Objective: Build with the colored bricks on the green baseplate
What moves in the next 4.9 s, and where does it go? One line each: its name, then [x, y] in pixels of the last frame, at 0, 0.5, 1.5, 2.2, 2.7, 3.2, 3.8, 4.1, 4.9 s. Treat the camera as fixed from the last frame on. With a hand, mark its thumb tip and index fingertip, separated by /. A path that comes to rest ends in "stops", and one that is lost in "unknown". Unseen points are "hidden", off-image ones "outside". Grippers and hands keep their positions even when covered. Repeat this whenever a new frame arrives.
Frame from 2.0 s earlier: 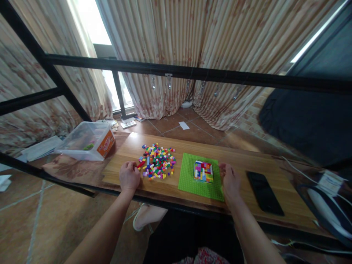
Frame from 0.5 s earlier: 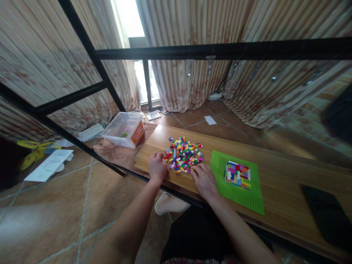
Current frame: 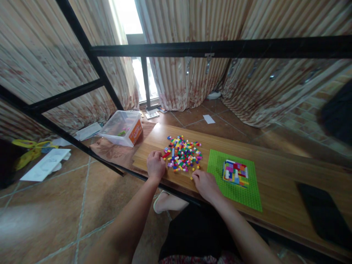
small yellow brick: [191, 177] [193, 171] [228, 207] [254, 170] [248, 167] [245, 165] [244, 164] [244, 164] [243, 203]
left hand: [160, 158]/[164, 156] [158, 156]/[161, 153] [235, 213]/[226, 217] [217, 187]/[212, 190] [212, 185]/[210, 189] [212, 185]/[210, 189] [212, 186]/[210, 190] [213, 186]/[210, 189] [250, 204]/[246, 213]
right hand: [194, 174]/[192, 179] [195, 171]/[192, 175] [234, 208]/[228, 213] [259, 170]/[252, 170] [250, 166]/[246, 167] [247, 166]/[245, 166] [246, 164]/[244, 164] [245, 164]/[243, 165] [248, 209]/[240, 198]

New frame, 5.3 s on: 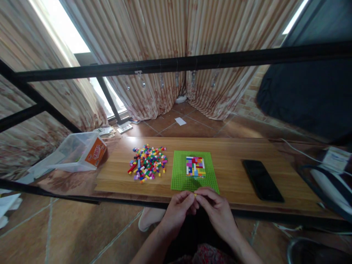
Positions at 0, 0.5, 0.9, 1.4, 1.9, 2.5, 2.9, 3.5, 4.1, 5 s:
small yellow brick: [195, 194] [199, 164] [197, 163] [197, 165] hidden hidden hidden hidden hidden hidden
left hand: [195, 193]/[198, 204] [173, 186]/[174, 189] [173, 188]/[175, 191] [173, 188]/[175, 191] [170, 192]/[172, 193] [126, 181]/[127, 174] [123, 173]/[125, 166] stops
right hand: [198, 195]/[195, 194] [200, 163]/[198, 165] [197, 162]/[198, 163] [196, 163]/[199, 156] [202, 163]/[205, 157] [195, 198]/[194, 196] [162, 192]/[160, 192] [150, 176]/[150, 174] [142, 183]/[140, 185] [152, 170]/[151, 172]

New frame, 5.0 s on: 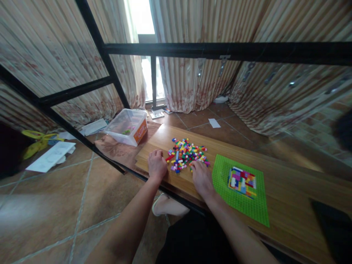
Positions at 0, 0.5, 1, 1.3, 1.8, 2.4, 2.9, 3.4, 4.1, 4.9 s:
orange brick: hidden hidden [188, 152] [195, 156] [199, 169] [205, 188] [213, 183] [213, 184] [216, 192] [265, 185]
left hand: [162, 158]/[164, 154] [162, 158]/[164, 155] [162, 158]/[164, 156] [163, 155]/[164, 152] [199, 173]/[198, 181] [202, 175]/[201, 184] [196, 166]/[196, 165] [191, 167]/[194, 160] [214, 188]/[212, 192] [193, 169]/[193, 166]
right hand: [192, 166]/[188, 167] [188, 155]/[187, 153] [189, 153]/[187, 153] [195, 160]/[194, 158] [200, 178]/[197, 178] [212, 188]/[207, 184] [215, 185]/[212, 181] [214, 186]/[212, 183] [216, 194]/[213, 192] [266, 186]/[262, 185]

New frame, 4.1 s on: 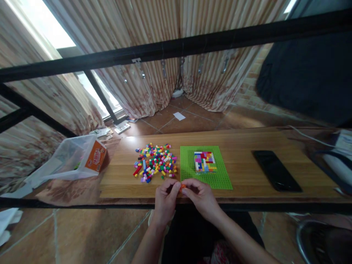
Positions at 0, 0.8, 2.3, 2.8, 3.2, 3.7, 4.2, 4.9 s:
orange brick: [183, 187] [219, 159] [214, 155] [211, 162] [208, 161] [209, 164] [208, 163] [208, 161]
left hand: [180, 183]/[181, 188] [161, 173]/[161, 170] [161, 174]/[162, 171] stops
right hand: [182, 189]/[180, 188] [219, 160]/[219, 159] [212, 155]/[213, 155] [210, 164]/[211, 161] [207, 164]/[209, 160] [209, 162]/[210, 161] [207, 165]/[207, 161] [210, 164]/[211, 160]

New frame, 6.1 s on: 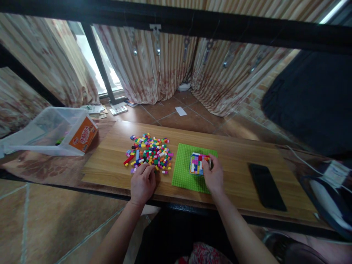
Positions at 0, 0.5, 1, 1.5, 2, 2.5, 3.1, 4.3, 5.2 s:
small white brick: hidden hidden hidden hidden [179, 187] [202, 203] [220, 160] [207, 155] hidden
left hand: [153, 171]/[156, 168] [152, 171]/[157, 167] [152, 172]/[157, 167] [152, 171]/[156, 167] [176, 190]/[179, 190] [201, 204]/[197, 211] [183, 182]/[177, 184] [170, 179]/[167, 179] [209, 194]/[203, 186]
right hand: [205, 161]/[208, 155] [223, 164]/[220, 158] [181, 188]/[175, 185] [164, 173]/[161, 175] [180, 190]/[177, 190] [207, 206]/[204, 212] [222, 161]/[218, 161] [207, 157]/[205, 157] [207, 196]/[199, 191]

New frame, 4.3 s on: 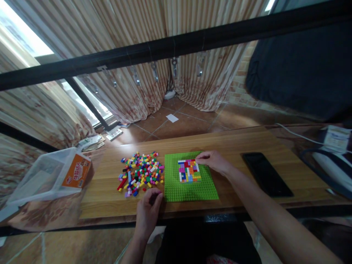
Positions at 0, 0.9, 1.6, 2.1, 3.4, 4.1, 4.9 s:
small pink brick: hidden [193, 201] [205, 176] [197, 161] [197, 162] hidden hidden
left hand: [163, 194]/[162, 195] [196, 204]/[192, 195] [185, 195]/[183, 185] [188, 191]/[181, 173] [188, 192]/[182, 173] [190, 195]/[181, 174] [184, 195]/[175, 178]
right hand: [195, 161]/[195, 161] [196, 206]/[189, 201] [205, 179]/[203, 177] [197, 163]/[197, 162] [197, 164]/[199, 164] [202, 172]/[203, 170] [195, 198]/[195, 196]

